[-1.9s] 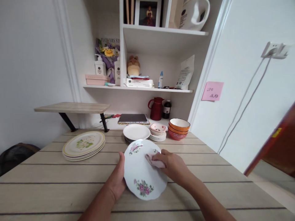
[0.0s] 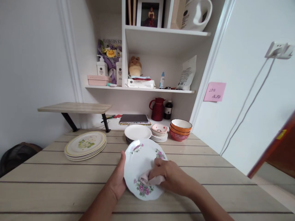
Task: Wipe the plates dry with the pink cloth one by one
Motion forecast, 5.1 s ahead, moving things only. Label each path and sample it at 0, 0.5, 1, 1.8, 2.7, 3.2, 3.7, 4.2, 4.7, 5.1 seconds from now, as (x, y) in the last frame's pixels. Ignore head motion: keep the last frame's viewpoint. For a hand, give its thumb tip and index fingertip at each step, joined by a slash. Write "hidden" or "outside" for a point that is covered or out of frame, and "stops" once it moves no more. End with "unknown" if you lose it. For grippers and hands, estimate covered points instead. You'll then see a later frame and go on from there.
pink cloth: (150, 179) (141, 166) (157, 152) (150, 181) (140, 185) (137, 178) (151, 151) (150, 181) (139, 159) (160, 153)
left hand: (126, 152)/(141, 153) (130, 152)/(143, 155) (129, 153)/(142, 155) (123, 152)/(135, 149) (124, 153)/(137, 150) (127, 152)/(140, 151) (127, 153)/(138, 152) (126, 153)/(139, 151) (129, 154)/(140, 152) (129, 154)/(138, 153)
right hand: (163, 183)/(148, 183) (147, 170)/(137, 159) (163, 156)/(154, 146) (159, 185)/(147, 188) (150, 190)/(135, 189) (142, 185)/(130, 177) (159, 161)/(148, 146) (155, 184)/(152, 185) (146, 168)/(137, 154) (161, 154)/(159, 150)

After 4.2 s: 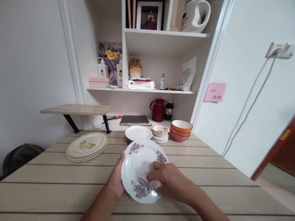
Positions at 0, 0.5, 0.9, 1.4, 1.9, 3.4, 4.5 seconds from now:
white plate with pink roses: (145, 171) (145, 173) (145, 172) (150, 176) (172, 162) (182, 159) (182, 159)
pink cloth: (150, 182) (140, 159) (162, 153) (169, 167) (188, 160) (171, 154) (149, 177)
left hand: (126, 154)/(140, 152) (129, 155)/(141, 153) (129, 155)/(139, 154) (136, 157)/(142, 154) (130, 155)/(134, 150) (140, 163)/(143, 159) (91, 158)/(92, 152)
right hand: (155, 185)/(152, 186) (146, 169)/(137, 155) (161, 155)/(159, 151) (164, 167)/(163, 160) (182, 155)/(181, 152) (173, 152)/(170, 148) (147, 174)/(145, 173)

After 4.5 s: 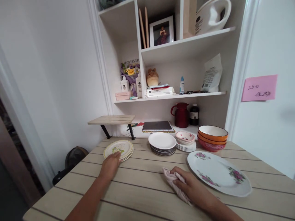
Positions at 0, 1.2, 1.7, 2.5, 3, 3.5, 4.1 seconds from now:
pink cloth: (176, 184) (187, 180) stops
yellow-rimmed plate with green flowers: (118, 149) (122, 154) (137, 161) (165, 163) (164, 168) (165, 169) (144, 154)
left hand: (123, 160)/(123, 156) (122, 165)/(126, 160) (135, 180)/(139, 168) (149, 162)/(155, 155) (156, 169)/(158, 162) (157, 168)/(159, 161) (135, 158)/(137, 148)
right hand: (175, 181)/(173, 180) (147, 150)/(141, 159) (149, 161)/(150, 154) (181, 159)/(177, 150) (181, 162)/(176, 154) (181, 162)/(177, 155) (180, 172)/(176, 159)

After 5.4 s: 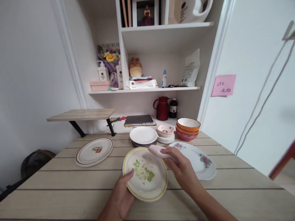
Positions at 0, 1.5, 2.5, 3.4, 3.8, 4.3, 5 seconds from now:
pink cloth: (159, 152) (147, 166) (149, 166) (156, 163) (147, 164) (149, 159) (159, 153)
yellow-rimmed plate with green flowers: (145, 174) (155, 189) (155, 187) (143, 170) (151, 179) (154, 185) (152, 180)
left hand: (138, 169)/(141, 165) (147, 184)/(150, 168) (146, 181)/(149, 167) (133, 167)/(137, 157) (140, 172)/(145, 161) (146, 184)/(149, 165) (141, 177)/(144, 162)
right hand: (168, 159)/(162, 154) (154, 176)/(144, 169) (154, 175)/(146, 167) (161, 170)/(153, 163) (156, 174)/(147, 166) (156, 167)/(149, 158) (166, 160)/(159, 153)

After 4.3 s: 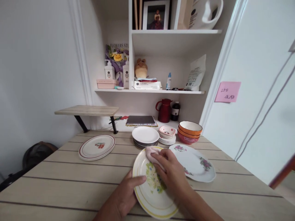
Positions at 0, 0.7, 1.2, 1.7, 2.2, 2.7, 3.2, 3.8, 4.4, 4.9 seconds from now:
pink cloth: (153, 155) (162, 150) (147, 172) (158, 160) (155, 159) (164, 160) (164, 159) (160, 159) (149, 162) (155, 194)
yellow-rimmed plate with green flowers: (155, 182) (154, 177) (146, 166) (148, 168) (158, 182) (155, 182) (150, 171) (153, 177) (158, 188) (154, 180)
left hand: (148, 179)/(151, 163) (143, 173)/(146, 160) (138, 163)/(141, 154) (137, 164)/(141, 156) (145, 170)/(148, 159) (136, 165)/(149, 163) (142, 169)/(143, 156) (142, 169)/(144, 158) (146, 173)/(150, 161) (140, 165)/(150, 160)
right hand: (158, 165)/(152, 156) (168, 159)/(161, 152) (156, 179)/(146, 173) (164, 167)/(156, 160) (160, 166)/(153, 159) (163, 161)/(162, 157) (163, 159)/(162, 156) (165, 162)/(159, 157) (155, 169)/(149, 165) (169, 197)/(155, 199)

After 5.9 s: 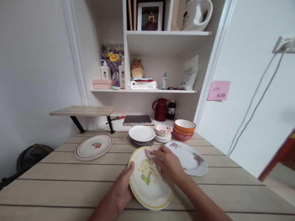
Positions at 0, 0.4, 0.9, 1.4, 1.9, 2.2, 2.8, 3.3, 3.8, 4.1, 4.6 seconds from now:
pink cloth: (152, 155) (152, 180) (149, 153) (144, 185) (150, 154) (160, 177) (148, 152) (151, 186) (148, 150) (161, 164) (136, 172)
yellow-rimmed plate with green flowers: (151, 178) (146, 173) (150, 176) (149, 176) (151, 179) (150, 178) (151, 180) (148, 178) (152, 181) (148, 176) (150, 177)
right hand: (156, 159)/(152, 156) (161, 184)/(155, 186) (153, 158)/(148, 153) (152, 189)/(143, 187) (154, 158)/(151, 155) (166, 184)/(160, 180) (151, 157)/(149, 155) (158, 191)/(151, 188) (151, 155)/(149, 152) (164, 165)/(160, 162) (145, 178)/(138, 175)

